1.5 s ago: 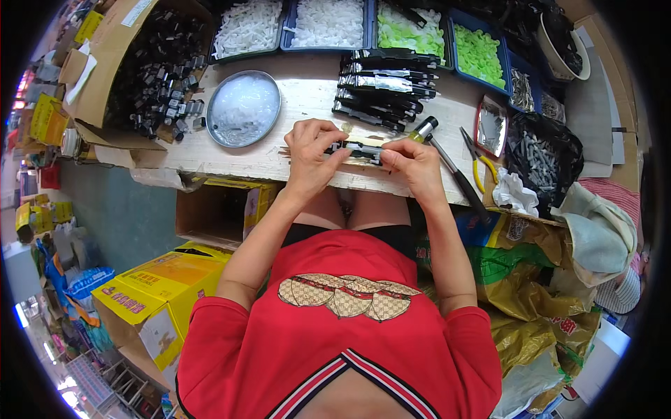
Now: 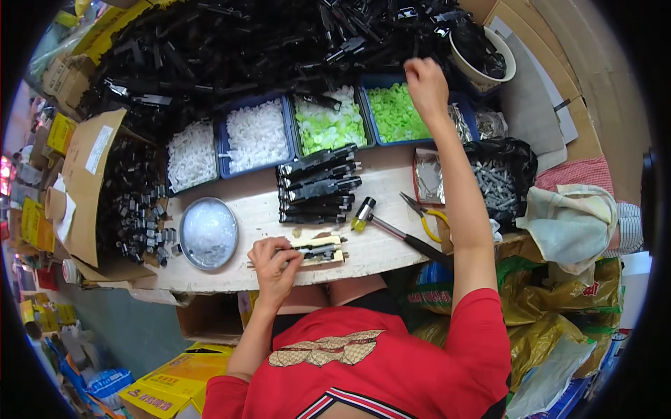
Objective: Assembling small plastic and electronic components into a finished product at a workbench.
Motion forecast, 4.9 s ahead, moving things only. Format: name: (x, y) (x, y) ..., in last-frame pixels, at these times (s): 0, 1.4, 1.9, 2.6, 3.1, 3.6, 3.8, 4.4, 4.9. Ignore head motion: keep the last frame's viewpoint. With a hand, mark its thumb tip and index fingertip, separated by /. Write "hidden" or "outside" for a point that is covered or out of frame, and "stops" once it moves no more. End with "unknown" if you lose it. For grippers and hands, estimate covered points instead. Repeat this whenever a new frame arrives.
small mallet with yellow head: (399, 234) (399, 234) (399, 234) (399, 234) (379, 224) (345, 253) (346, 246) (314, 269) (321, 232)
black plastic housing with fitted mechanism: (317, 251) (313, 254) (302, 253) (288, 253) (309, 250) (310, 249) (310, 249) (306, 250) (301, 254)
black plastic cover shell: hidden hidden (312, 208) (286, 248) (309, 246) (310, 245) (310, 245) (306, 245) (302, 250)
left hand: (300, 259)/(296, 257) (302, 259)/(299, 256) (300, 262)/(284, 236) (283, 259)/(277, 236) (279, 258)/(299, 247) (278, 258)/(303, 247) (280, 257)/(303, 247) (280, 255)/(289, 221) (286, 263)/(284, 242)
right hand: (408, 68)/(408, 67) (326, 48)/(315, 45) (327, 220)/(325, 202) (298, 256)/(294, 244) (387, 230)/(386, 221) (342, 262)/(346, 251) (347, 256)/(348, 245) (319, 265)/(311, 249) (314, 228)/(316, 223)

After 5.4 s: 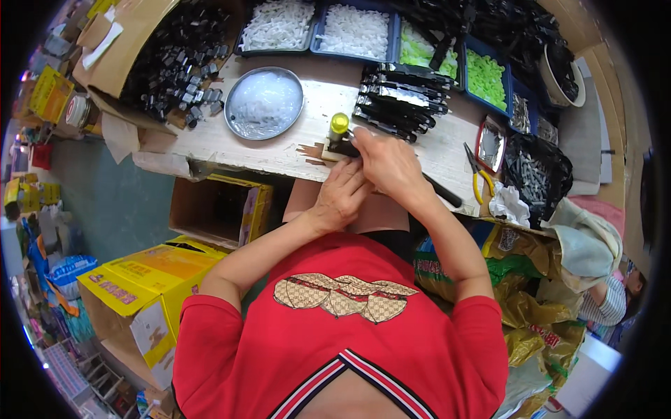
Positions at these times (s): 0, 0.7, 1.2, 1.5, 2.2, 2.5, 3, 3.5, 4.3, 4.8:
small mallet with yellow head: (380, 155) (446, 168) (452, 174) stops
black plastic housing with fitted mechanism: (350, 150) (384, 147) (424, 81) (421, 75) stops
black plastic cover shell: (350, 148) (384, 145) (425, 79) hidden hidden hidden hidden hidden hidden hidden
black plastic housing shell: (441, 51) (441, 51) (441, 51) (437, 57) (407, 129) (381, 161) (356, 152) stops
small black and silver nozzle piece: hidden hidden hidden hidden hidden (206, 111) (204, 133) (338, 142) (337, 149) (336, 148)
left hand: (363, 193)/(374, 177) (359, 148)/(377, 131) (396, 90)/(415, 87) (281, 74)/(282, 62) (220, 112)/(215, 101) (215, 125)/(211, 115) (219, 137)/(213, 129) (351, 143)/(337, 137) (334, 142)/(330, 140) (334, 137)/(327, 136)
right hand: (358, 144)/(361, 139) (441, 165)/(444, 153) (469, 103)/(460, 86) (446, 67)/(428, 54) (419, 142)/(410, 119) (361, 171)/(359, 146) (358, 158)/(357, 140) (370, 160)/(369, 151) (371, 155)/(368, 150) (386, 158)/(386, 152)

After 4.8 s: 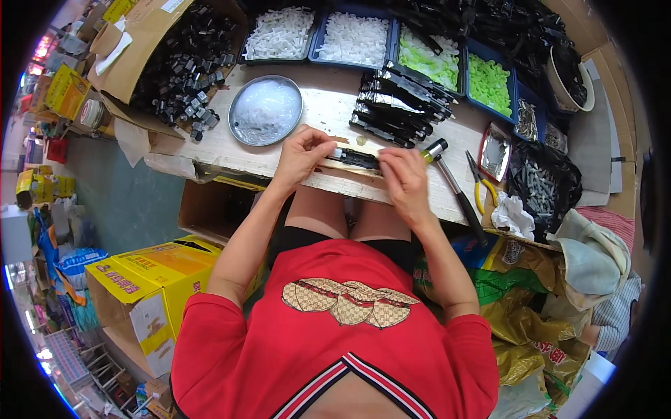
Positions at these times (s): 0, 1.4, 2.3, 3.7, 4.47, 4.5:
small white plastic part: hidden hidden (343, 25) (356, 161) (348, 155) (348, 156)
left hand: (333, 144)/(327, 142) (344, 53)/(347, 44) (342, 28)/(345, 26) (357, 164)/(361, 150) (333, 146)/(335, 136) (333, 146)/(336, 137)
right hand: (383, 165)/(383, 159) (491, 157)/(493, 156) (496, 144)/(495, 145) (364, 157)/(366, 155) stops

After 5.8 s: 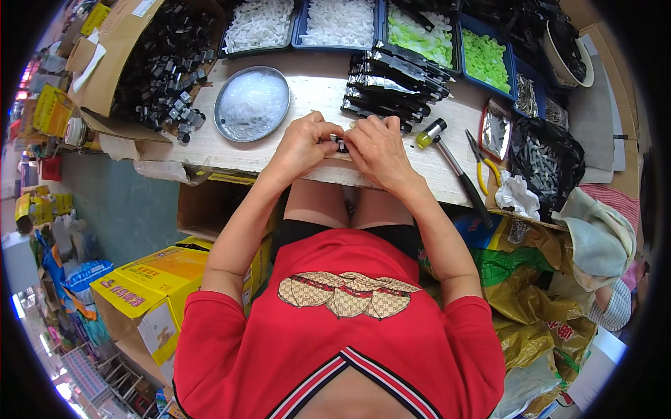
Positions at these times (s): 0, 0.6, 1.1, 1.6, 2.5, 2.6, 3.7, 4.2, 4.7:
black plastic housing shell: (343, 146) (341, 146) (343, 145) (343, 145) (358, 151) (359, 148) (370, 150) hidden hidden
small white plastic part: hidden hidden hidden hidden hidden hidden (389, 124) (368, 148) (357, 144)
left hand: (335, 148)/(342, 134) (335, 148)/(337, 136) (332, 149)/(338, 134) (336, 147)/(340, 133) (346, 69)/(345, 65) (354, 52)/(354, 47) (382, 120)/(387, 112) (362, 154)/(363, 147) (350, 149)/(352, 143)
right hand: (350, 143)/(351, 140) (347, 143)/(350, 140) (353, 141)/(357, 139) (351, 141)/(353, 139) (393, 150)/(396, 146) (393, 153)/(397, 148) (412, 123)/(413, 113) (373, 126)/(374, 121) (365, 148)/(367, 139)

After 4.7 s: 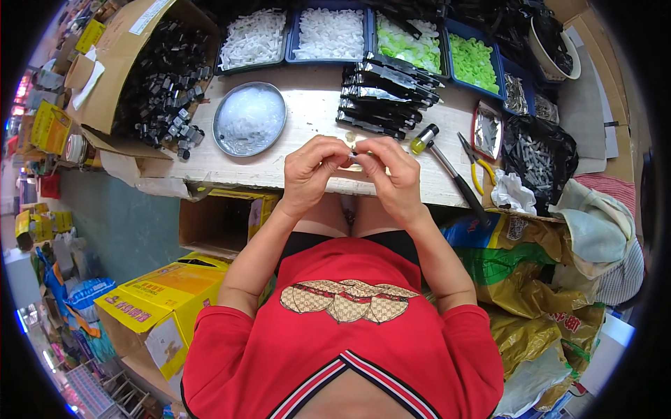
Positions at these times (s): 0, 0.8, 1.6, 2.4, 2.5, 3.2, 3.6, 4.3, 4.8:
black plastic housing shell: hidden (342, 156) (340, 155) (365, 159) stops
small green plastic part: hidden hidden hidden hidden hidden (466, 53) (430, 117) (389, 155) (362, 144)
thin metal spring: hidden hidden hidden hidden hidden hidden (457, 133) (401, 157) (371, 148)
left hand: (346, 159)/(347, 153) (342, 164)/(344, 147) (336, 168)/(340, 147) (446, 67)/(446, 63) (446, 64)/(448, 62) (467, 58)/(468, 53) (435, 121)/(440, 115) (385, 155)/(396, 153) (353, 144)/(372, 142)
right hand: (361, 158)/(362, 149) (359, 163)/(355, 158) (352, 161)/(350, 155) (436, 153)/(435, 150) (454, 154)/(453, 150) (477, 138)/(474, 134) (469, 135)/(468, 130) (414, 151)/(406, 148) (382, 154)/(381, 145)

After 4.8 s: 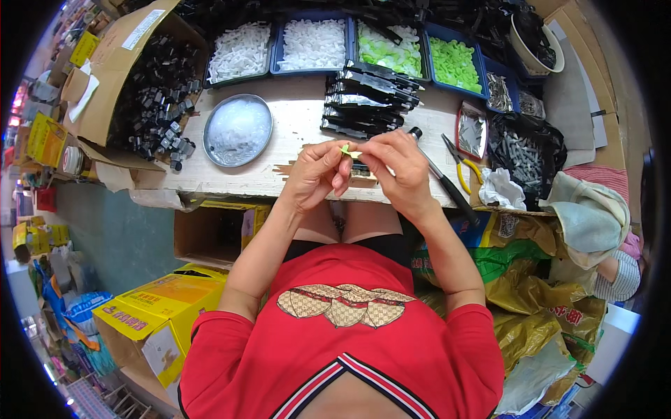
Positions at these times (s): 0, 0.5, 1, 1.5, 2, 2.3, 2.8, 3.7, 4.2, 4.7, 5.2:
black plastic housing shell: (358, 170) (358, 170) (335, 164) (338, 163) (349, 163) (337, 163) stops
small green plastic part: (345, 150) (344, 155) (334, 159) stops
small white plastic lever: hidden hidden hidden hidden hidden hidden hidden (292, 33) (222, 129) (237, 140) (230, 146)
left hand: (336, 150)/(354, 148) (321, 150)/(333, 142) (330, 168)/(329, 162) (334, 167)/(333, 159) (339, 169)/(340, 161) (309, 130)/(306, 123) (280, 62)/(281, 57) (294, 36)/(292, 34) (224, 138)/(223, 130) (238, 148)/(236, 145) (233, 149)/(232, 143)
right hand: (364, 159)/(363, 149) (353, 160)/(354, 154) (345, 164)/(345, 162) (357, 163)/(355, 160) (527, 158)/(530, 152) (513, 171)/(520, 162) (516, 179)/(518, 172) (522, 177)/(520, 174) (522, 179)/(520, 177) (531, 183)/(529, 179) (494, 151)/(495, 137)

